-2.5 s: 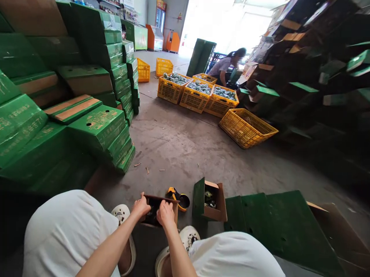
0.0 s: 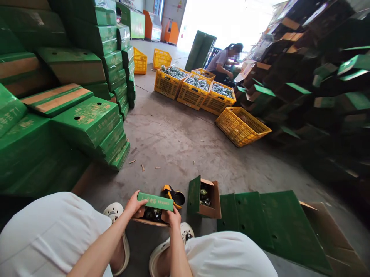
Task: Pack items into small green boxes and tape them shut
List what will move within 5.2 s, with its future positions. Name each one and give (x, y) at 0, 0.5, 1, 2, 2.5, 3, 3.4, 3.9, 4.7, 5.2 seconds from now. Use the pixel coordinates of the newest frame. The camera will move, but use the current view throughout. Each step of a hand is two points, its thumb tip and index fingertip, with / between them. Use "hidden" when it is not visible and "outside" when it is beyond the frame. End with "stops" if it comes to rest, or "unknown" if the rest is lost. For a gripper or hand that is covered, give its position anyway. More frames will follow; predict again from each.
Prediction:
small green cardboard box: (154, 209) (152, 205) (151, 205) (153, 206) (152, 206) (152, 203) (152, 205) (153, 195) (147, 198) (144, 199)
yellow tape dispenser: (174, 195) (174, 195) (174, 195) (174, 195) (174, 195) (168, 190) (169, 185) (175, 178) (160, 191) (160, 191)
left hand: (146, 199)/(139, 190) (145, 199)/(141, 190) (145, 201)/(143, 187) (150, 218)/(152, 194) (146, 213)/(154, 198) (147, 211)/(154, 199) (146, 211)/(154, 198) (144, 202)/(155, 191) (146, 197)/(152, 189) (148, 180)/(150, 188)
right hand: (170, 210)/(170, 205) (147, 207)/(155, 197) (152, 194)/(154, 196) (155, 203)/(162, 192) (164, 195)/(167, 189) (167, 194)/(168, 195) (167, 190)/(171, 191) (172, 175)/(176, 181) (156, 189)/(162, 194) (157, 190)/(162, 195)

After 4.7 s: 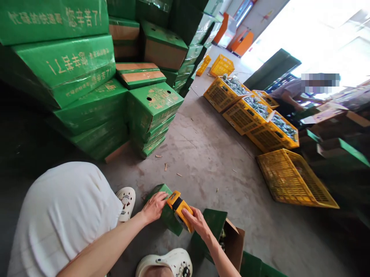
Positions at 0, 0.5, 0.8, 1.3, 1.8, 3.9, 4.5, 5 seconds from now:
small green cardboard box: (166, 210) (165, 211) (165, 211) (165, 211) (165, 211) (171, 214) (178, 224) (177, 220)
yellow tape dispenser: (181, 211) (181, 210) (180, 211) (179, 210) (183, 219) (185, 221) (187, 226) (204, 247)
left hand: (163, 206)/(171, 200) (173, 190)/(170, 199) (175, 194)/(170, 197) (167, 193)/(167, 194) (151, 180)/(153, 181) (160, 188)/(158, 187) (153, 218)/(172, 196) (155, 214)/(173, 198)
right hand: (182, 209)/(183, 216) (183, 210)/(182, 216) (182, 210)/(182, 216) (179, 208)/(182, 218) (181, 215)/(188, 224) (178, 215)/(187, 224) (179, 221)/(184, 225) (199, 243)/(205, 249)

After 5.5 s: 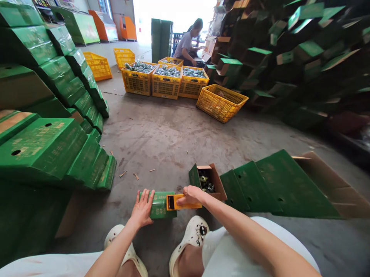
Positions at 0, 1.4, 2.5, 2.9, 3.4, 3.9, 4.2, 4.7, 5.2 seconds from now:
small green cardboard box: (160, 205) (137, 206) (138, 207) (138, 207) (152, 205) (151, 209) stops
yellow tape dispenser: (183, 202) (188, 201) (168, 205) (172, 202) (181, 186) (175, 202) (173, 201) (190, 204) (183, 205)
left hand: (152, 220)/(155, 192) (146, 216)/(153, 192) (146, 216)/(153, 192) (152, 226)/(162, 197) (154, 212)/(140, 195) (154, 189)/(159, 199) (158, 199)/(158, 198) (135, 199)/(135, 201) (134, 199)/(134, 201)
right hand: (177, 204)/(185, 198) (184, 202)/(191, 198) (164, 202)/(167, 200) (170, 201)/(174, 197) (173, 186)/(182, 184) (171, 204)/(187, 201) (170, 200)/(186, 200) (185, 208)/(197, 204) (179, 208)/(189, 207)

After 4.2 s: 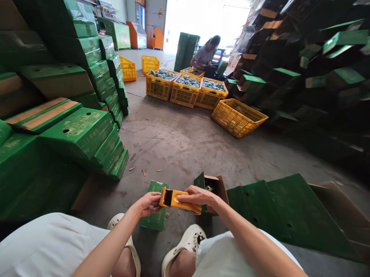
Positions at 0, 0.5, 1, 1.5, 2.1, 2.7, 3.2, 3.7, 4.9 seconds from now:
small green cardboard box: (154, 208) (154, 208) (154, 208) (154, 208) (154, 208) (155, 206) (140, 204) (141, 202) (146, 207)
yellow tape dispenser: (180, 201) (194, 209) (186, 210) (185, 209) (181, 207) (180, 208) (155, 203) (155, 202) (173, 204)
left hand: (164, 197)/(164, 196) (143, 193)/(142, 195) (142, 193)/(140, 196) (143, 194)/(141, 198) (147, 196)/(146, 198) (156, 199)/(148, 191) (137, 189)/(131, 186) (136, 189)/(131, 187) (144, 190)/(144, 200)
right hand: (177, 199)/(191, 203) (189, 211)/(200, 211) (182, 211)/(192, 213) (181, 211)/(189, 211) (177, 209)/(185, 210) (175, 209)/(184, 211) (154, 203)/(160, 208) (155, 204)/(162, 211) (167, 202)/(178, 207)

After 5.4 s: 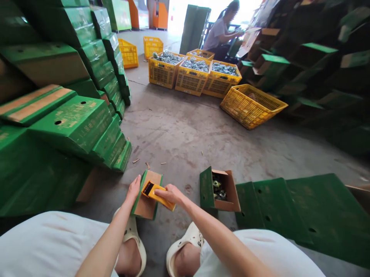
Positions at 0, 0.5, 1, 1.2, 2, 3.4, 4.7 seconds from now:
small green cardboard box: (148, 195) (153, 197) (158, 185) (162, 186) (159, 186) (158, 184) (12, 90)
yellow tape dispenser: (158, 195) (170, 196) (168, 190) (176, 195) (181, 203) (174, 200) (200, 162)
left hand: (140, 176)/(140, 177) (155, 202)/(148, 183) (160, 204)/(151, 180) (159, 205)/(152, 179) (157, 203)/(157, 180) (157, 201)/(154, 178) outside
right hand: (156, 193)/(164, 200) (165, 195)/(172, 199) (165, 187)/(169, 192) (172, 195)/(181, 202) (177, 199)/(184, 209) (170, 193)/(174, 197) (195, 150)/(202, 165)

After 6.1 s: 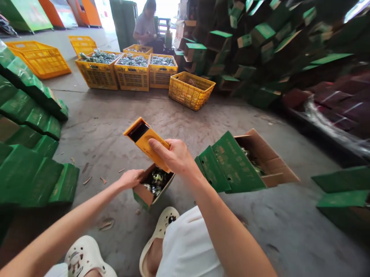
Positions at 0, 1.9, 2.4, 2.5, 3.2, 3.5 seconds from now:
yellow tape dispenser: (148, 143) (135, 184) (102, 202) stops
small green cardboard box: (153, 185) (103, 206) (107, 206) (107, 207) (110, 207) (111, 206)
wrapped dark green produce item: hidden hidden hidden hidden (117, 203) (121, 195)
left hand: (138, 179)/(140, 178) (90, 195)/(84, 185) (118, 211)/(117, 194) (117, 211)/(117, 195) (115, 214)/(117, 201) (118, 206)/(118, 197)
right hand: (150, 139)/(159, 156) (145, 189)/(147, 187) (112, 186)/(112, 191) (114, 196)/(113, 197) (126, 197)/(123, 195) (128, 194)/(127, 186)

